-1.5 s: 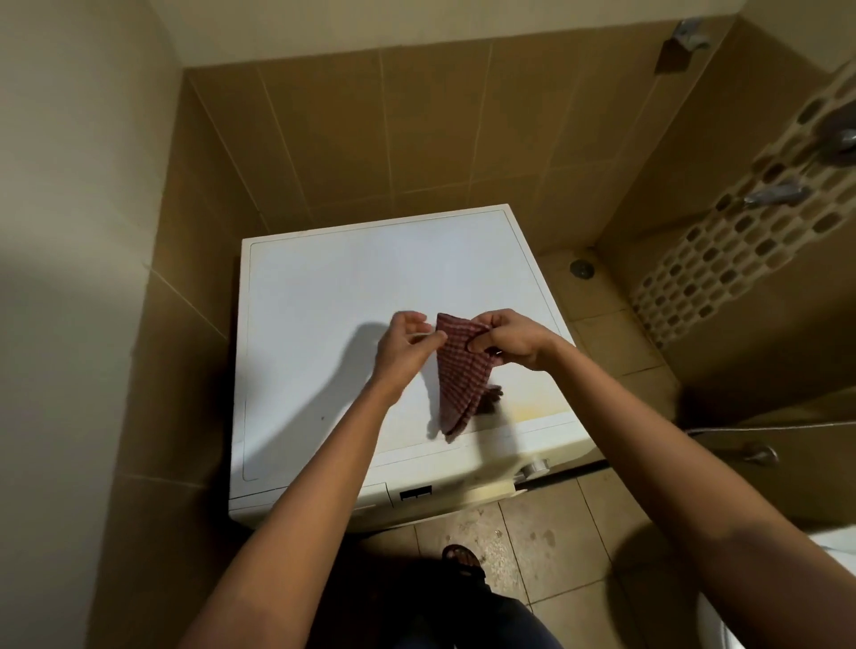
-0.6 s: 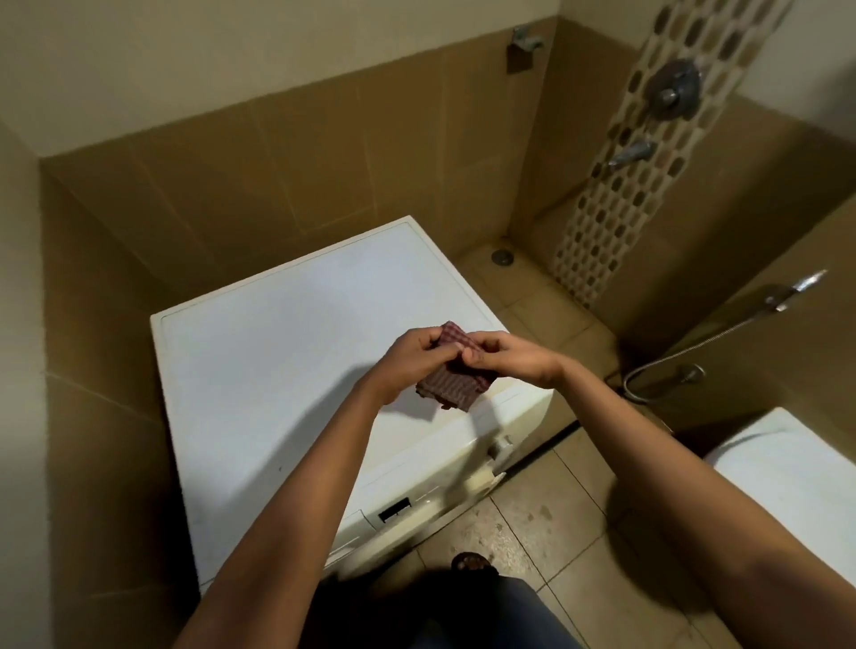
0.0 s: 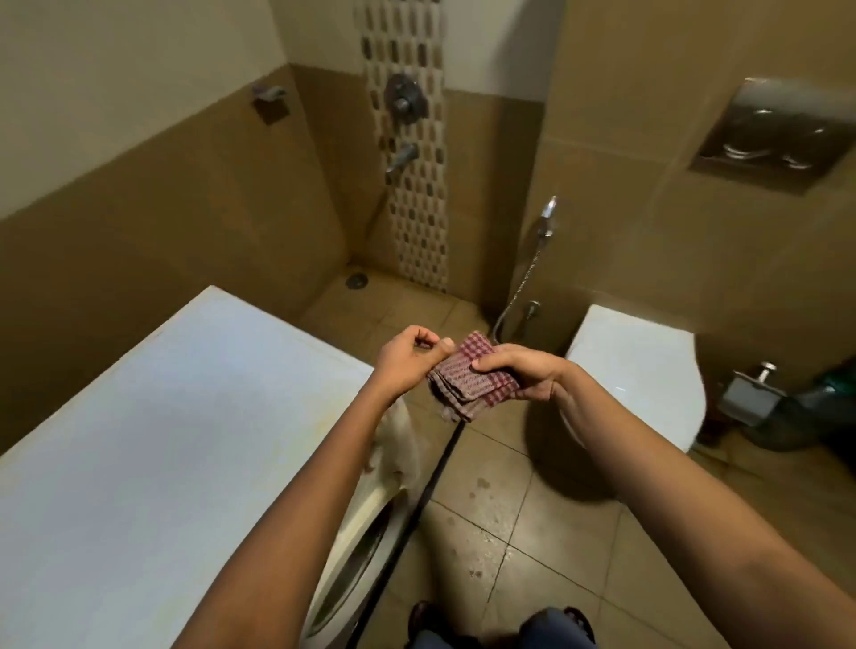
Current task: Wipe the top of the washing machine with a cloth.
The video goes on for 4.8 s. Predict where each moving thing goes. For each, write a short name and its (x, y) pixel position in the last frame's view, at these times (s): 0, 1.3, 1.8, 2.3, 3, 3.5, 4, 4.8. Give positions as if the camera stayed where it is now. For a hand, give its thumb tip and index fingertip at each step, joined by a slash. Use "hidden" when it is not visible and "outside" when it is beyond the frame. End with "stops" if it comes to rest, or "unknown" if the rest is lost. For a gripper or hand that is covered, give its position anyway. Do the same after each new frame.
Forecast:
red checked cloth: (473, 377) outside outside outside outside outside outside hidden
left hand: (452, 343)/(439, 345) outside outside outside outside outside outside outside
right hand: (470, 367)/(459, 372) outside outside outside outside outside outside outside

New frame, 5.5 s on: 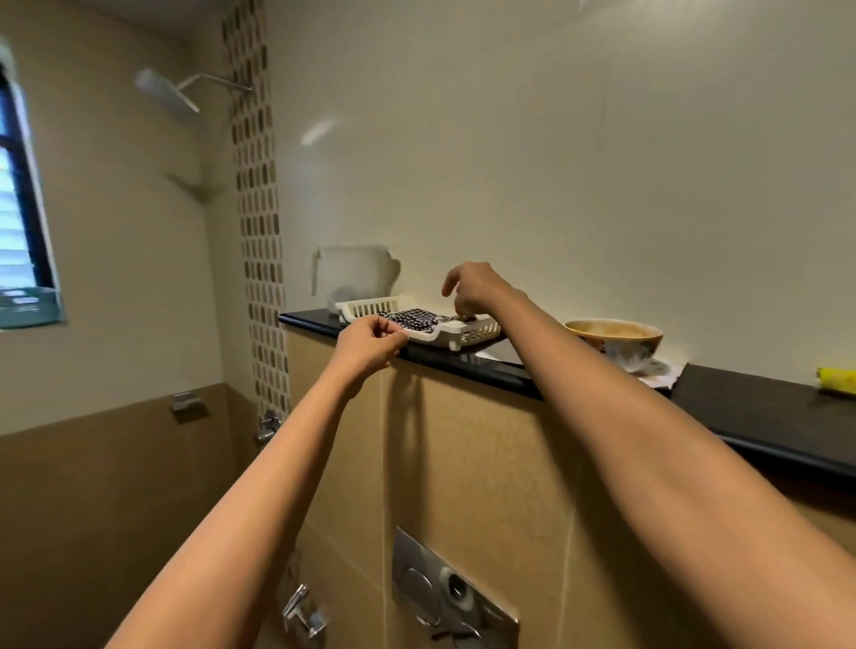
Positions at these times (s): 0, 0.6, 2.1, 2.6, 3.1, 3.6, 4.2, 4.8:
black and white checked cloth: (413, 320) (406, 317) hidden hidden outside outside outside outside
left hand: (402, 332)/(402, 334) (390, 352)/(388, 350) unknown
right hand: (468, 301)/(445, 294) (433, 321)/(435, 321) unknown

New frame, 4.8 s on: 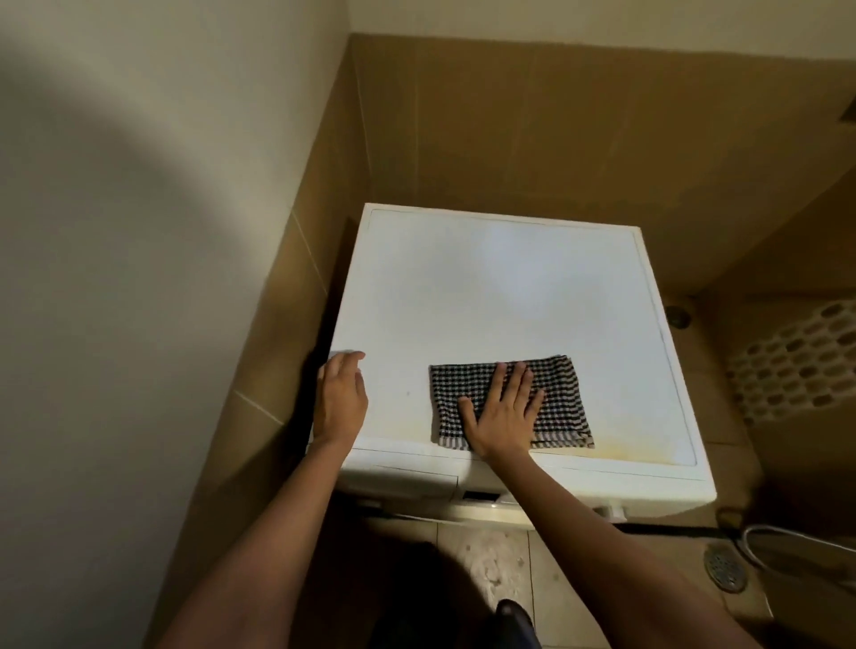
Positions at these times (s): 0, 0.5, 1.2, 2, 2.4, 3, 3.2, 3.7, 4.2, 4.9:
black and white checked cloth: (511, 403) (408, 389) (429, 413) (525, 350) (418, 403) (596, 339) (608, 394) (526, 339) (631, 416) (590, 278)
left hand: (351, 374)/(359, 359) (339, 371)/(338, 358) (338, 370)/(339, 361) (349, 368)/(341, 359) (359, 372)/(347, 357) (417, 348)/(398, 333) (421, 349)/(400, 333) (417, 350)/(397, 334) stops
right hand: (465, 395)/(507, 365) (366, 403)/(359, 367) (385, 421)/(402, 377) (496, 343)/(512, 316) (385, 409)/(389, 368) (569, 328)/(598, 308) (580, 374)/(623, 363) (495, 338)/(523, 305) (600, 390)/(651, 391) (557, 264)/(600, 261)

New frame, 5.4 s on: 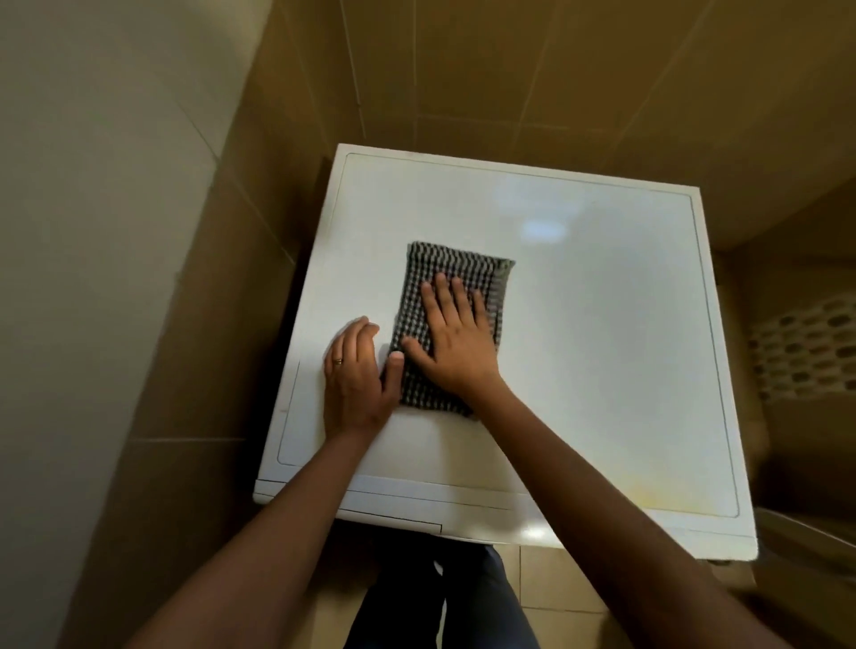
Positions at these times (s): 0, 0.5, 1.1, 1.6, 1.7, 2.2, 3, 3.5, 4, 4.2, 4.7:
black and white checked cloth: (451, 327) (543, 228) (393, 276) (403, 201) (372, 211) (387, 338) (367, 266) (345, 418) (532, 391) (535, 344) (502, 434)
left hand: (394, 347)/(374, 330) (389, 348)/(373, 330) (380, 347)/(359, 332) (384, 344)/(363, 328) (386, 346)/(365, 328) (302, 354)/(293, 355) (301, 369)/(280, 337) (290, 371)/(284, 349) (370, 394)/(363, 369) (370, 396)/(362, 370) (449, 381)/(426, 358)
right hand: (409, 338)/(431, 286) (503, 217)/(551, 196) (362, 292)/(366, 246) (368, 200)/(390, 162) (339, 218)/(356, 178) (358, 357)/(356, 303) (333, 272)/(346, 226) (303, 444)/(311, 380) (502, 392)/(519, 340) (499, 335)/(537, 300) (471, 443)/(482, 386)

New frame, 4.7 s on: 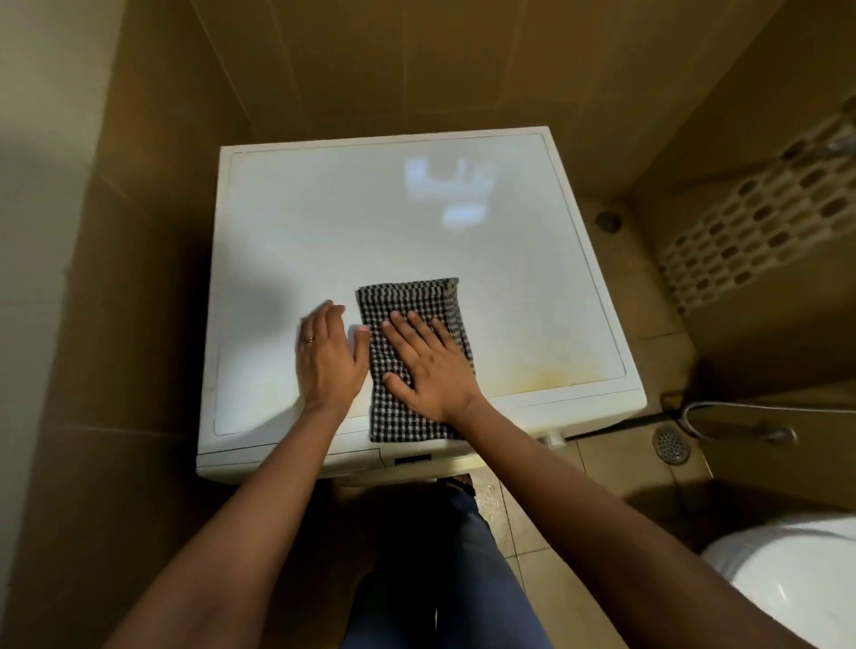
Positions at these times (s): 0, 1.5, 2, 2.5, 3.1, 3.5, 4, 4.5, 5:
black and white checked cloth: (416, 359) (527, 209) (405, 208) (472, 171) (381, 236) (363, 181) (256, 250) (238, 395) (306, 416)
left hand: (358, 324)/(337, 313) (410, 303)/(396, 290) (411, 302)/(397, 288) (407, 305)/(396, 287) (287, 287)/(275, 287) (235, 303)/(225, 295) (219, 299)/(212, 297) (186, 337)/(182, 333) (245, 384)/(238, 376)
right hand: (388, 371)/(391, 323) (506, 196)/(545, 176) (375, 214)/(393, 177) (440, 166)/(472, 141) (356, 250)/(351, 210) (325, 184)/(355, 148) (217, 268)/(223, 220) (195, 431)/(188, 384) (292, 473)/(283, 433)

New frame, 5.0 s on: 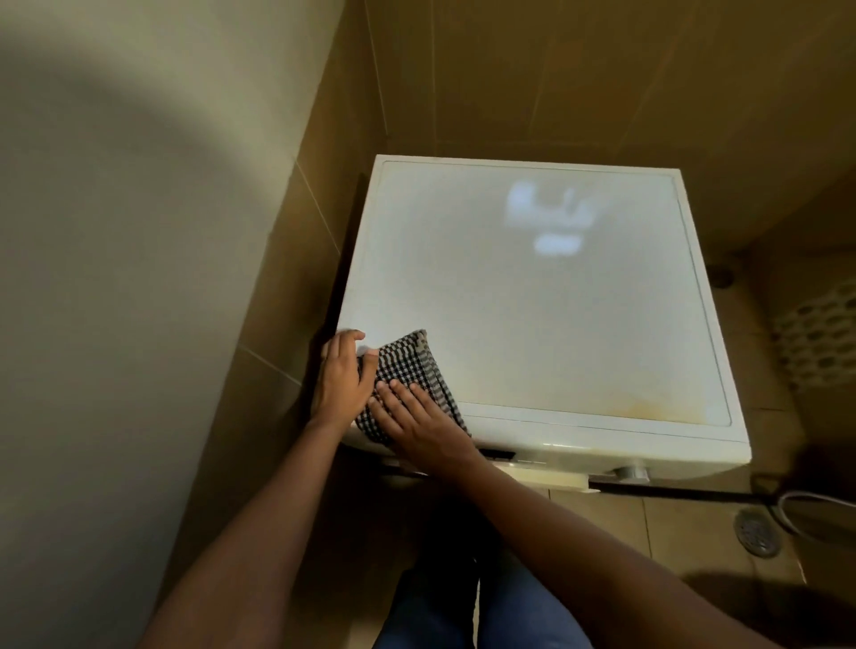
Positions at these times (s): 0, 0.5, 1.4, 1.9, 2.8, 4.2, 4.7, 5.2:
black and white checked cloth: (409, 391) (543, 406) (576, 427) (407, 418) (507, 454) (594, 419) (709, 431) (619, 382)
left hand: (372, 349)/(364, 343) (404, 371)/(392, 363) (366, 367)/(369, 357) (342, 353)/(357, 353) (350, 367)/(364, 350) (495, 399)/(488, 380) (524, 401)/(517, 385) (521, 397)/(510, 373)
right hand: (391, 436)/(387, 401) (514, 452)/(521, 400) (545, 426)/(569, 399) (373, 437)/(386, 407) (457, 448)/(506, 417) (568, 407)/(589, 384) (731, 421)/(750, 392) (579, 368)/(619, 339)

